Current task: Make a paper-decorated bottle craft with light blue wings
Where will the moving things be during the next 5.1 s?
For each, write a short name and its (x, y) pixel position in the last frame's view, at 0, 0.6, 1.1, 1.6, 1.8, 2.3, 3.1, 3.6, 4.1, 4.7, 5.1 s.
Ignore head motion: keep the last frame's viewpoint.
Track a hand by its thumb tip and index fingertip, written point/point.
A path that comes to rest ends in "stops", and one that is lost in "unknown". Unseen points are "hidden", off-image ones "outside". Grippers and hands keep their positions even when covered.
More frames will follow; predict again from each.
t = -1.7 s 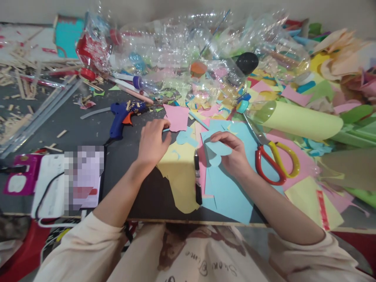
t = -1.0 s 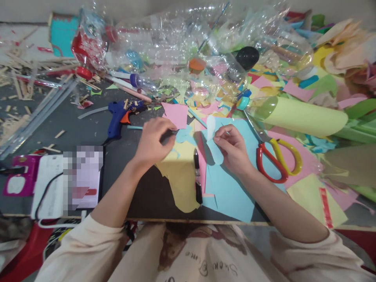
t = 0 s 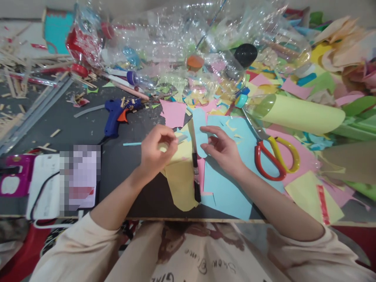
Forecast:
long light blue paper wing: (200, 132) (197, 135) (190, 147) (189, 147) (189, 148) (188, 151) (191, 149) (189, 148) (189, 150) (186, 144) (187, 142)
left hand: (176, 139)/(173, 141) (190, 159)/(198, 162) (195, 150)/(180, 137) (193, 149)/(186, 139) (190, 143)/(187, 141) (197, 153)/(190, 149) (196, 150)/(190, 145) (188, 141)/(181, 148) (188, 142)/(181, 149) (151, 110)/(150, 120) (135, 123)/(110, 119)
right hand: (201, 146)/(198, 132) (198, 149)/(196, 134) (195, 157)/(189, 142) (198, 147)/(199, 144) (198, 148)/(197, 148) (196, 150)/(197, 149) (196, 150)/(194, 146) (198, 150)/(194, 151) (198, 150)/(194, 151) (198, 149)/(197, 146) (199, 147)/(197, 144)

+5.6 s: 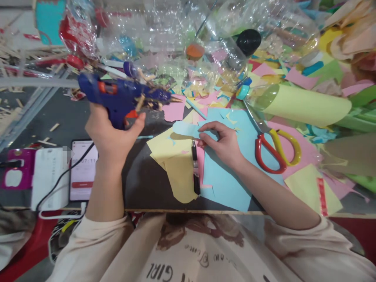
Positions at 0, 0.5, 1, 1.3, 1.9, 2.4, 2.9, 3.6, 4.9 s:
long light blue paper wing: (189, 130) (199, 129) (199, 130) (199, 130) (199, 130) (202, 126) (201, 117) (201, 128) (199, 118)
blue hot glue gun: (120, 96) (157, 120) (168, 121) (169, 121) (171, 123) (171, 124) (168, 122) (170, 123) (112, 100)
left hand: (145, 118)/(113, 104) (157, 133)/(145, 130) (158, 133)/(154, 133) (156, 134)/(155, 132) (157, 135)/(157, 132) (157, 136)/(157, 133) (158, 134)/(154, 136) (157, 134)/(158, 127) (122, 115)/(111, 115)
right hand: (200, 135)/(200, 133) (202, 132)/(205, 132) (204, 132)/(205, 132) (203, 133)/(205, 132) (204, 132)/(205, 132) (206, 129)/(209, 129) (208, 126)/(213, 126) (205, 130)/(208, 131) (209, 126)/(213, 126)

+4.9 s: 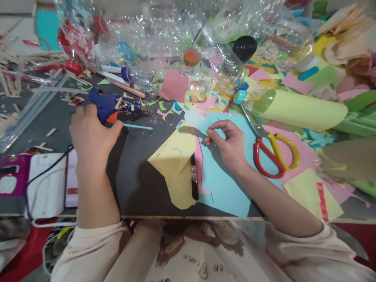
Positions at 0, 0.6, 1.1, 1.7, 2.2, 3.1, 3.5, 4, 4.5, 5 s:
long light blue paper wing: (197, 122) (196, 122) (195, 123) (190, 135) (194, 137) (199, 141) (198, 139) (197, 140) (189, 148) (194, 150)
thin light blue stick: (138, 127) (143, 131) (145, 137) (148, 149) stops
blue hot glue gun: (109, 105) (112, 113) stops
left hand: (120, 119)/(108, 120) (145, 133)/(144, 133) (185, 133)/(177, 130) (195, 134)/(181, 140) (186, 140)/(189, 144) (192, 132)/(184, 141) (192, 131)/(183, 141) (191, 133)/(182, 142) (190, 139)/(186, 143) (195, 143)/(188, 149)
right hand: (207, 130)/(212, 131) (207, 131)/(212, 130) (206, 131)/(210, 131) (201, 139)/(201, 140) (201, 139)/(203, 138) (196, 141)/(204, 133) (201, 137)/(203, 147) (202, 137)/(201, 148) (186, 154)/(203, 159) (193, 142)/(196, 145)

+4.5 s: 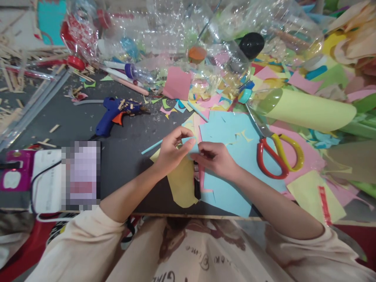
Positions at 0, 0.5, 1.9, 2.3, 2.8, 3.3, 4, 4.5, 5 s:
long light blue paper wing: (192, 146) (197, 149) (198, 153) (196, 150) stops
right hand: (189, 153)/(206, 159) (197, 141)/(199, 144) (197, 141)/(199, 143) (196, 141)/(200, 142) (196, 141)/(200, 144) (195, 140)/(200, 143) (197, 136)/(197, 139) stops

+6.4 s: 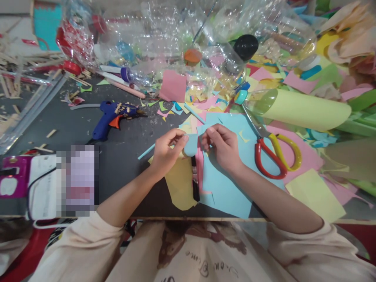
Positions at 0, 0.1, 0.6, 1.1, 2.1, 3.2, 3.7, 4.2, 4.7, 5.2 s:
left hand: (187, 137)/(185, 143) (188, 137)/(186, 144) (188, 138)/(189, 145) (191, 139)/(189, 143) (190, 139)/(189, 145) (194, 141)/(190, 146) (194, 141)/(189, 147) (190, 138)/(185, 144) (191, 139)/(188, 145) (193, 141)/(188, 147)
right hand: (206, 128)/(204, 140) (208, 127)/(204, 139) (193, 137)/(198, 142) (194, 138)/(196, 144) (195, 140)/(197, 140) (192, 140)/(196, 144) (192, 140)/(195, 144) (200, 133)/(202, 140) (193, 140)/(196, 141) (192, 140)/(195, 145)

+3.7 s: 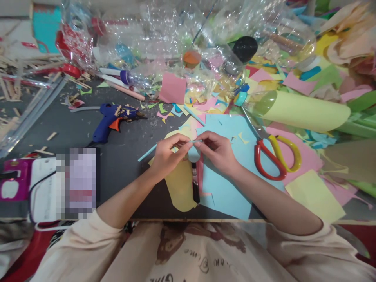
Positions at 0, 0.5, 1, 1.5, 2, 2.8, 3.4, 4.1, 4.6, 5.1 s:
long light blue paper wing: (193, 153) (191, 148) (191, 151) (192, 153) (192, 153) (190, 155) (190, 153) (189, 150) (192, 142) (191, 148)
left hand: (194, 143)/(189, 149) (190, 140)/(185, 146) (191, 141)/(188, 147) (193, 143)/(188, 148) (192, 143)/(188, 147) (192, 144)/(189, 150) (191, 143)/(188, 150) (192, 142)/(189, 147) (185, 141)/(186, 131) (186, 139)/(188, 141)
right hand: (191, 142)/(195, 146) (200, 136)/(202, 142) (193, 142)/(195, 143) (192, 142)/(195, 146) (192, 143)/(195, 146) (192, 144)/(195, 147) (192, 143)/(195, 146) (188, 147)/(194, 148) (190, 145)/(201, 151) (193, 145)/(202, 156)

